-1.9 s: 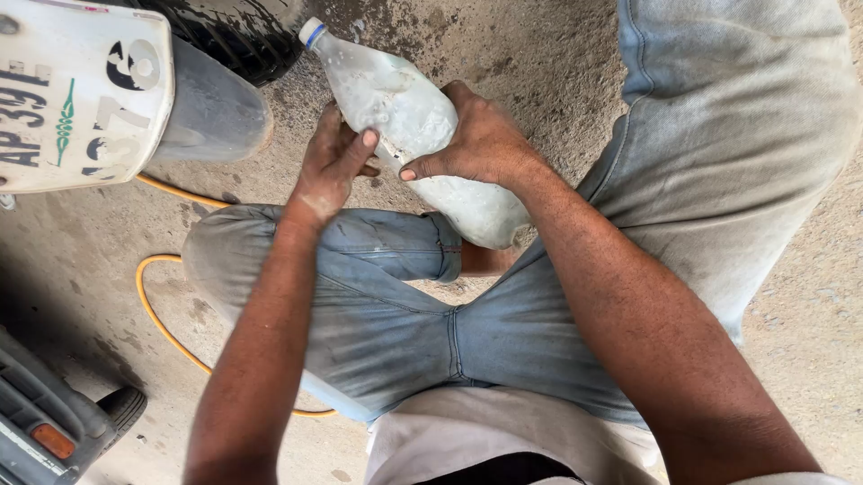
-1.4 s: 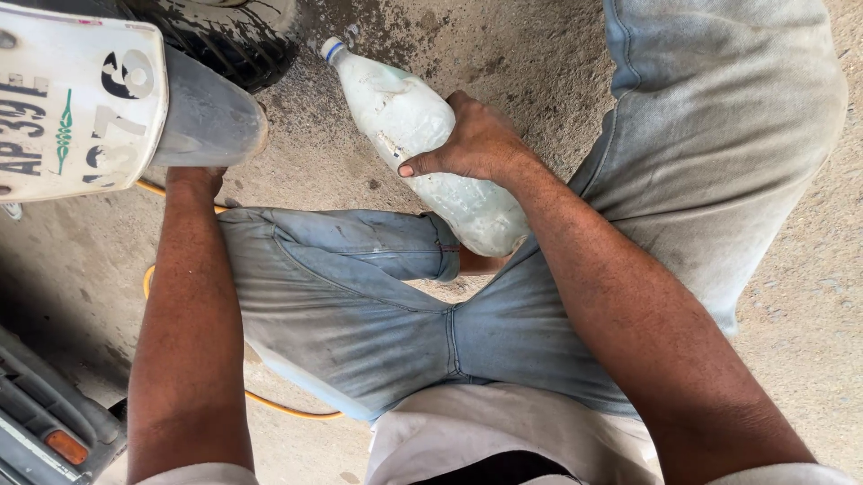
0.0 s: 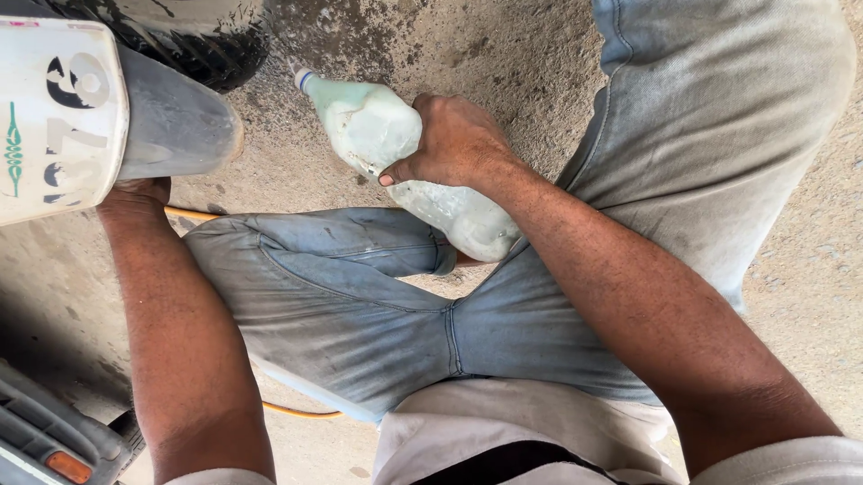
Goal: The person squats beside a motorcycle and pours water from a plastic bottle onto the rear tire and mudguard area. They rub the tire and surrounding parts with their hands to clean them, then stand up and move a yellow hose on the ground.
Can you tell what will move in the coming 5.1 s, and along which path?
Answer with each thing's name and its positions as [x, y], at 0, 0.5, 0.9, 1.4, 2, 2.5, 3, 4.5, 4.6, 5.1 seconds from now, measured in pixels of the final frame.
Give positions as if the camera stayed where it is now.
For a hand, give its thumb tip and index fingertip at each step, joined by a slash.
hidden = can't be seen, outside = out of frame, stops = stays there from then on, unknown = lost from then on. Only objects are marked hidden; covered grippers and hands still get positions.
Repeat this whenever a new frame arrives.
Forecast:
translucent plastic bottle: [405, 164] [403, 163] [398, 169] [393, 158] [404, 170] [392, 182] [396, 181] [414, 145] [410, 144] [393, 169]
motorcycle wheel with black tire: [186, 32] [189, 36] [187, 38] [191, 32] [192, 29] [192, 29] [192, 29] [180, 16] [181, 20] [184, 35]
left hand: [83, 112]/[95, 91] [73, 117]/[95, 91] [53, 122]/[92, 84] [55, 134]/[92, 85] [333, 145]/[359, 121] [332, 157]/[355, 130] [332, 157]/[356, 130] [208, 115]/[195, 99] [207, 115]/[192, 100] [316, 155]/[352, 122]
right hand: [390, 188]/[420, 130] [381, 187]/[417, 123] [387, 197]/[411, 122] [373, 185]/[406, 116] [379, 181]/[415, 134] [380, 192]/[408, 145] [377, 185]/[404, 146] [399, 165]/[435, 115] [400, 166]/[435, 112] [388, 194]/[407, 129]

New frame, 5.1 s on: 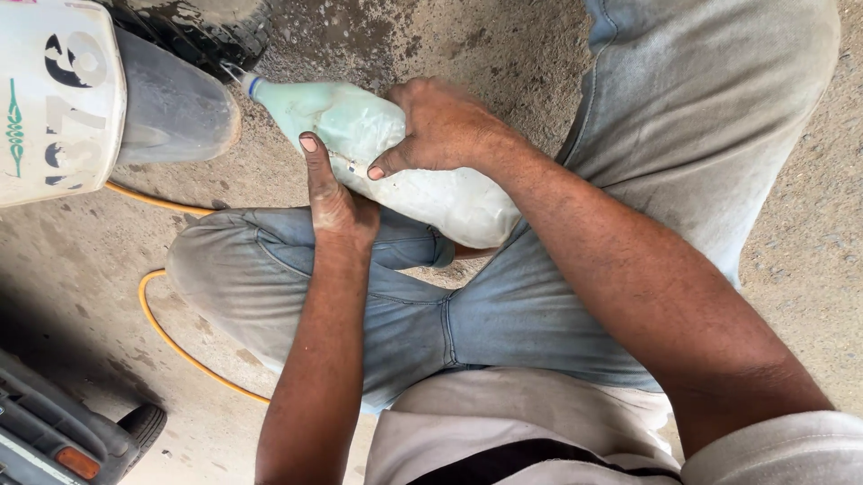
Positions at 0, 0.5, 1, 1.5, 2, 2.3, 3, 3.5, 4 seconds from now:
translucent plastic bottle: [384, 159] [381, 165] [401, 163] [384, 163] [379, 156] [387, 155] [387, 128] [398, 126] [397, 118]
motorcycle wheel with black tire: [186, 27] [186, 27] [186, 27] [186, 27] [186, 27] [186, 27] [186, 27] [169, 2] [181, 20]
left hand: [307, 145]/[344, 115] [313, 143]/[336, 120] [325, 134]/[346, 121] [320, 145]/[344, 119] [313, 141]/[331, 107] [323, 135]/[340, 119] [287, 111]/[311, 104] [212, 102]/[173, 109] [290, 101]/[297, 111]
right hand: [379, 183]/[398, 120] [370, 179]/[399, 126] [377, 172]/[407, 129] [373, 178]/[401, 125] [370, 174]/[396, 112] [376, 170]/[405, 121] [380, 151]/[410, 99] [390, 146]/[426, 82] [384, 143]/[421, 84]

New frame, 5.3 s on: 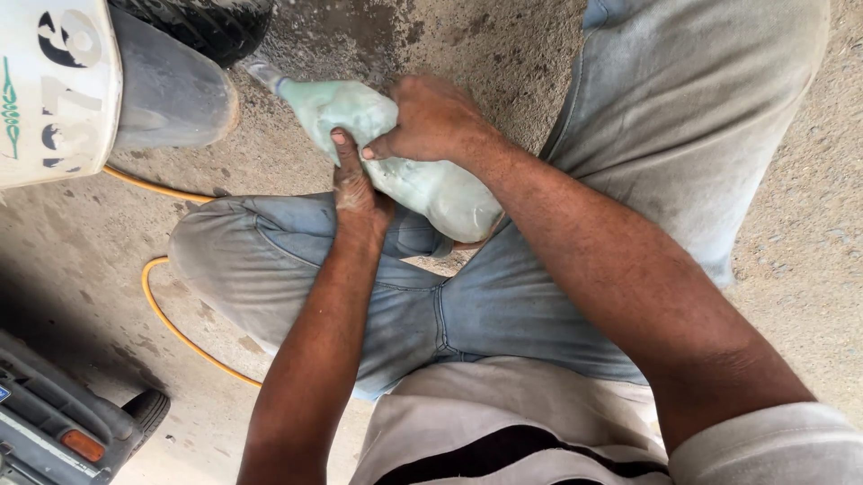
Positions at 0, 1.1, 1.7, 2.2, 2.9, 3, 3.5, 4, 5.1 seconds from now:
translucent plastic bottle: [388, 154] [393, 80] [390, 107] [401, 152] [372, 158] [383, 157] [387, 141] [405, 115] [392, 141]
left hand: [328, 142]/[364, 119] [243, 85]/[214, 91] [311, 95]/[346, 73] [342, 126]/[351, 122] [334, 151]/[349, 123] [335, 145]/[350, 121] [351, 129]/[352, 100] [353, 102]/[355, 89] [310, 112]/[349, 95]
right hand: [369, 159]/[394, 124] [383, 112]/[417, 49] [383, 119]/[409, 67] [372, 146]/[411, 121] [362, 162]/[390, 122] [364, 163]/[395, 129] [377, 144]/[408, 100] [392, 126]/[431, 73] [369, 134]/[409, 106]

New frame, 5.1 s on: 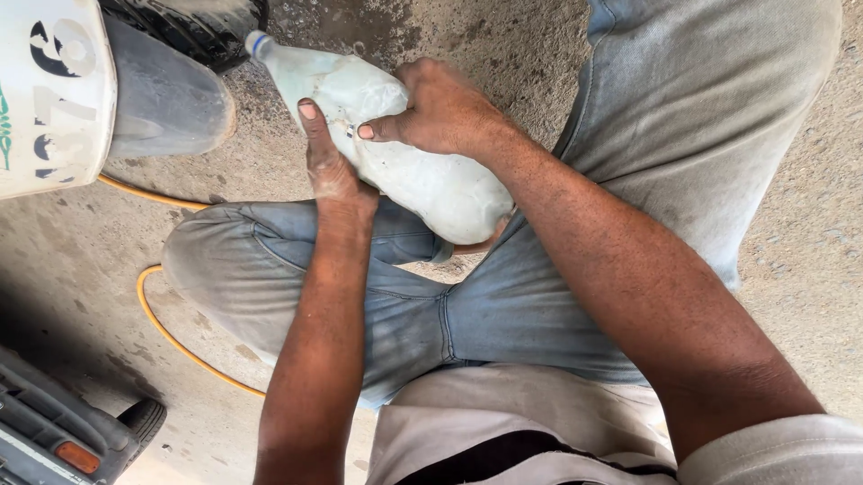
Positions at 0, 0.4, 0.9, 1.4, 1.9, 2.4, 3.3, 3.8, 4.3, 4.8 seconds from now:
translucent plastic bottle: [388, 141] [386, 158] [374, 159] [370, 157] [398, 131] [403, 131] [367, 162] [379, 159] [397, 66] [426, 77]
motorcycle wheel with black tire: [189, 24] [189, 24] [189, 24] [189, 24] [189, 24] [165, 21] [181, 18] [181, 18] [183, 15] outside
left hand: [301, 113]/[342, 93] [305, 135]/[333, 112] [299, 145]/[330, 126] [305, 145]/[334, 114] [299, 100]/[300, 105] [251, 49]/[204, 59] [262, 124]/[297, 102] [277, 115]/[317, 97] [244, 73]/[187, 54] [129, 88]/[128, 61]
right hand: [364, 136]/[406, 105] [363, 159]/[396, 119] [357, 163]/[392, 127] [359, 160]/[391, 115] [385, 136]/[420, 94] [387, 133]/[429, 86] [358, 177]/[391, 132] [367, 168]/[398, 124] [373, 77]/outside [404, 47]/[439, 34]

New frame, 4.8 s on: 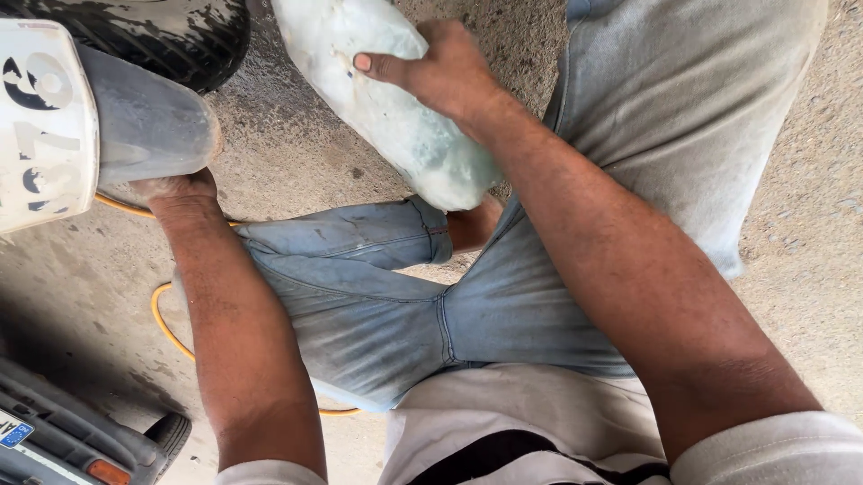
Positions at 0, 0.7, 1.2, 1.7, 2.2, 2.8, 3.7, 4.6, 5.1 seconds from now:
translucent plastic bottle: [383, 88] [364, 136] [368, 136] [394, 126] [362, 150] [389, 103] [380, 124] [387, 112] [388, 117]
motorcycle wheel with black tire: [155, 34] [133, 26] [130, 27] [140, 32] [138, 17] [135, 24] [127, 25] [132, 40] [138, 43]
left hand: [116, 128]/[117, 103] [117, 134]/[144, 101] [133, 129]/[153, 103] [127, 135]/[149, 104] [139, 129]/[150, 91] [125, 127]/[144, 94] [116, 133]/[135, 94] [111, 130]/[126, 105] [132, 135]/[148, 109]
right hand: [353, 62]/[393, 45] [349, 144]/[401, 121] [354, 146]/[404, 109] [359, 134]/[408, 97] [339, 165]/[388, 124] [368, 124]/[418, 64] [353, 143]/[395, 99] [365, 135]/[406, 84] [367, 140]/[408, 82]

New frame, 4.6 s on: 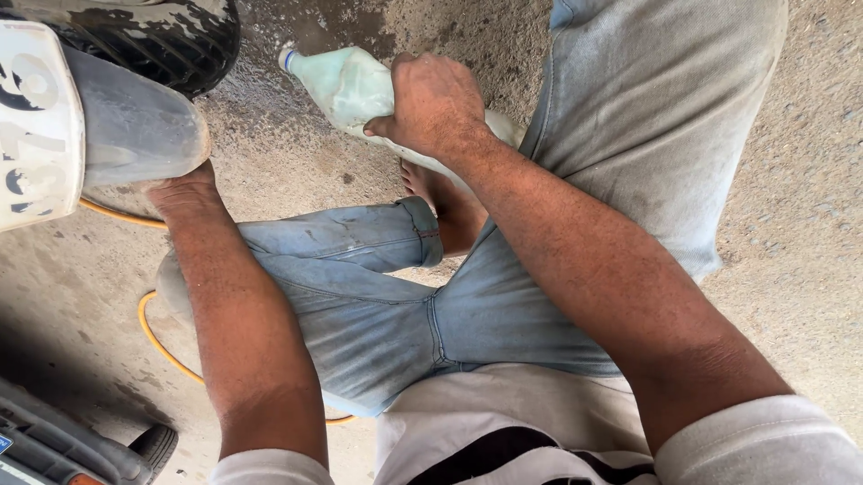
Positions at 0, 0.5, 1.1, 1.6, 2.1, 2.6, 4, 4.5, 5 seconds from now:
translucent plastic bottle: [394, 115] [394, 119] [393, 127] [374, 135] [389, 127] [398, 109] [397, 117] [402, 113] [402, 111]
motorcycle wheel with black tire: [142, 35] [148, 37] [129, 14] [130, 10] outside outside [89, 1] [101, 2] [112, 2]
left hand: [117, 123]/[132, 98] [137, 129]/[154, 103] [179, 110]/[178, 100] [177, 112]/[178, 103] [207, 106]/[175, 97] [219, 87]/[163, 86] [190, 81]/[147, 73] [191, 84]/[146, 78] [188, 107]/[160, 103]
right hand: [371, 136]/[413, 88] [373, 141]/[415, 86] [358, 142]/[401, 96] [352, 151]/[391, 107] [361, 148]/[398, 102] [368, 131]/[409, 88] [370, 138]/[413, 88] [372, 135]/[413, 86] [370, 132]/[412, 80]

